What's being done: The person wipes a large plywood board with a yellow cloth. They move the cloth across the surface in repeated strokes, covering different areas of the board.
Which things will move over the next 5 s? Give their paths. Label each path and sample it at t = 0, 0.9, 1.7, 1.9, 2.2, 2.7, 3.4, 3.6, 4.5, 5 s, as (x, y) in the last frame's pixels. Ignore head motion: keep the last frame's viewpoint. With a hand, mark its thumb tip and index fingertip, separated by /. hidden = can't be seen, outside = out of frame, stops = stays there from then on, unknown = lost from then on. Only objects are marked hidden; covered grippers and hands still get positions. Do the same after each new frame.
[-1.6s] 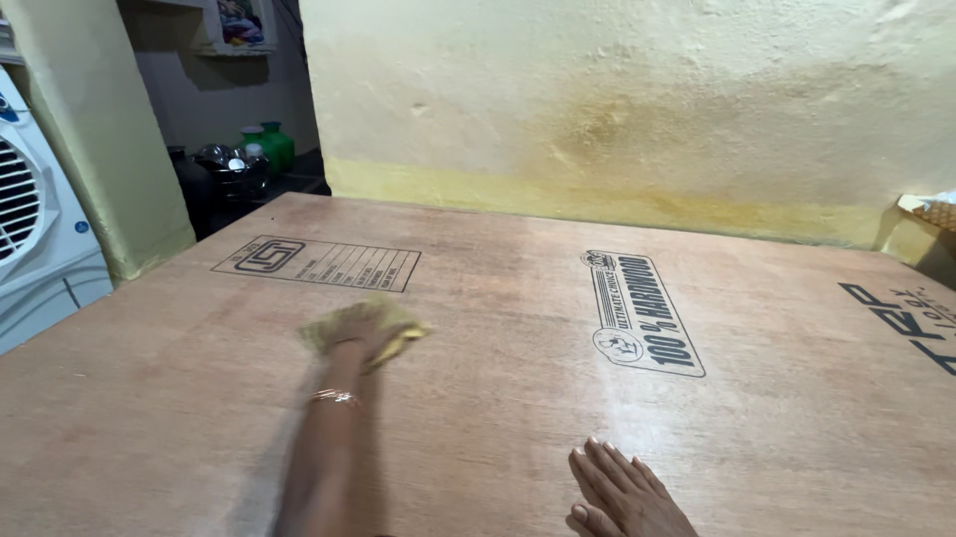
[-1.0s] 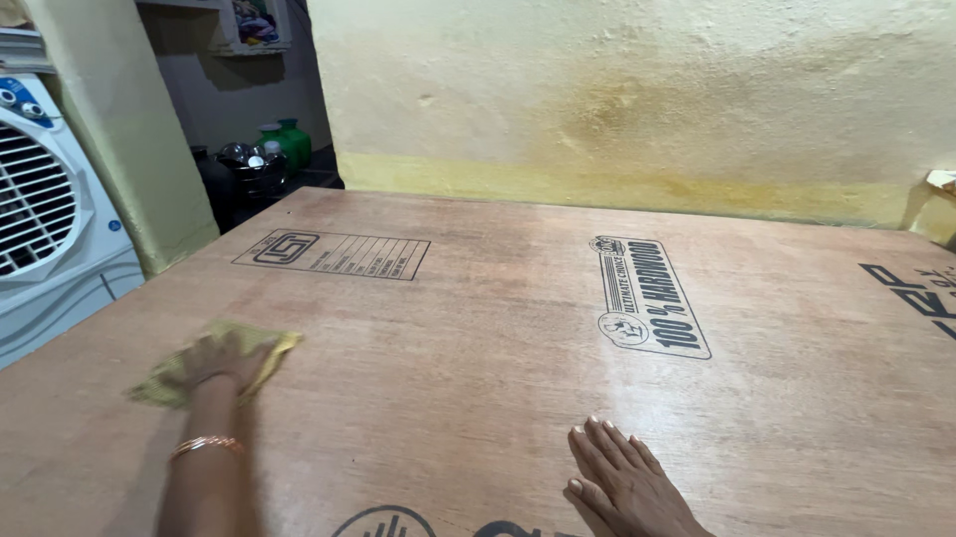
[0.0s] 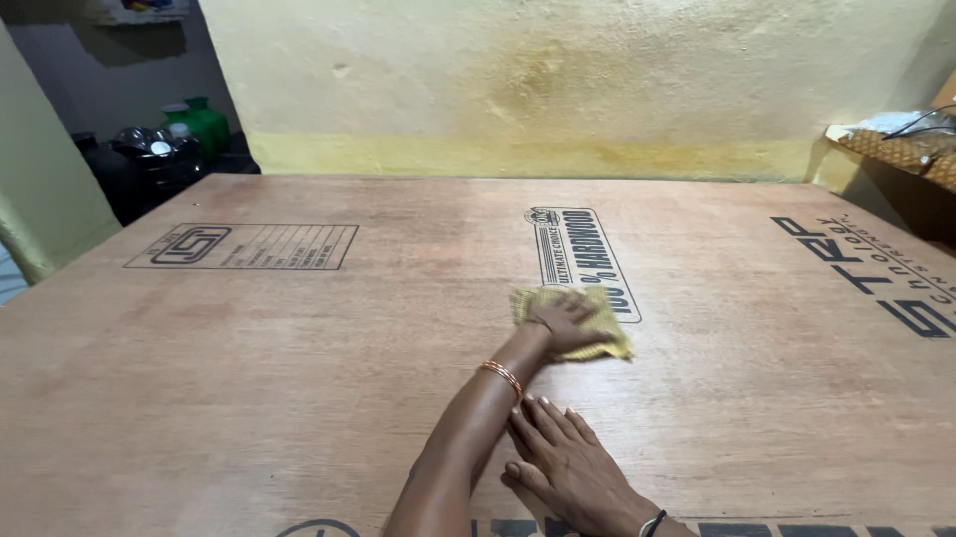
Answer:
yellow checked cloth: (571, 322) (104, 400) (518, 467) (407, 431) (56, 470) (319, 478) outside outside outside outside
left hand: (615, 340)/(597, 305) (175, 368)/(126, 358) (575, 505)/(568, 441) (456, 451)/(448, 396) (146, 432)/(107, 403) (382, 476)/(354, 421) outside/(374, 528) outside outside outside
right hand: (512, 463)/(519, 412) (511, 465)/(515, 413) (542, 436)/(557, 372) (540, 441)/(542, 387) (534, 449)/(536, 394) (534, 445)/(535, 391) (540, 444)/(534, 395) (538, 447)/(532, 399) (545, 445)/(541, 393) (536, 445)/(531, 396)

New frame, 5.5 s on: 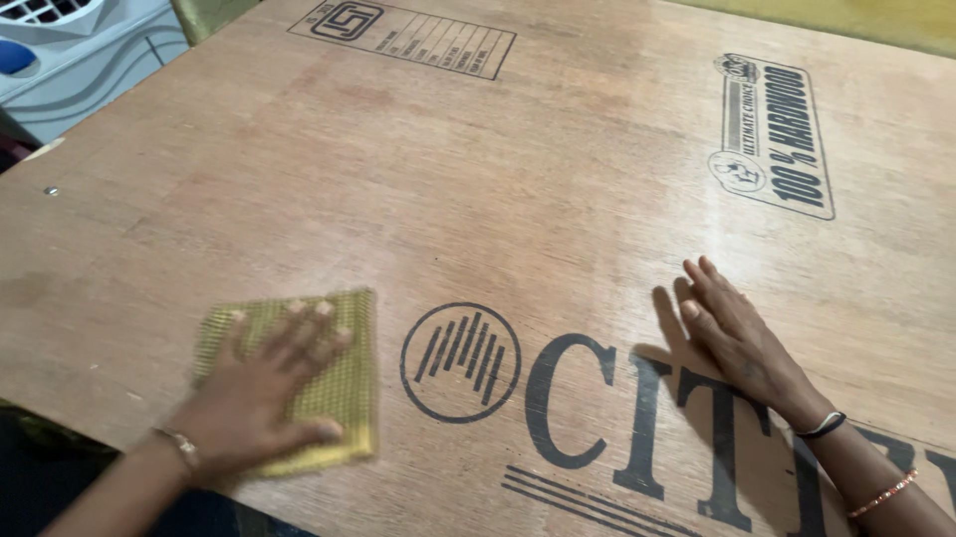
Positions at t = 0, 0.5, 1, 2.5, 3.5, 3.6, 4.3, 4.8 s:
yellow checked cloth: (287, 382) (639, 489) outside (740, 474) outside (936, 314) (804, 225) outside
left hand: (338, 432)/(345, 334) outside/(706, 474) (727, 396)/(743, 334) (709, 368)/(699, 320) (699, 426)/(701, 349) (696, 427)/(701, 350) (676, 408)/(696, 348) (668, 353)/(682, 307)
right hand: (694, 308)/(689, 263) (776, 415)/(762, 335) (693, 509)/(730, 426) (687, 504)/(707, 413) outside (887, 273)/(926, 274) (758, 232)/(776, 201) outside

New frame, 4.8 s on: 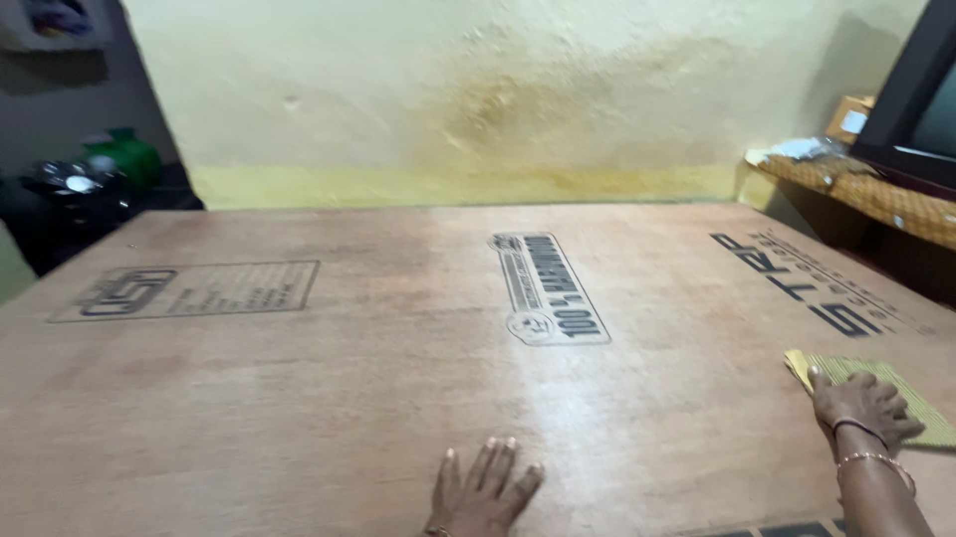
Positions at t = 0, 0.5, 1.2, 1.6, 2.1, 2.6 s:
yellow checked cloth: (869, 398) (491, 333) (623, 308) (867, 377) outside (643, 459)
left hand: (538, 528)/(533, 465) (536, 511)/(533, 457) (543, 529)/(534, 447) outside/(530, 464) outside/(531, 466) outside/(535, 456)
right hand: (807, 371)/(850, 387) (479, 343)/(480, 335) (597, 316)/(600, 299) (825, 365)/(839, 358) (901, 426)/(924, 415) (638, 494)/(623, 441)

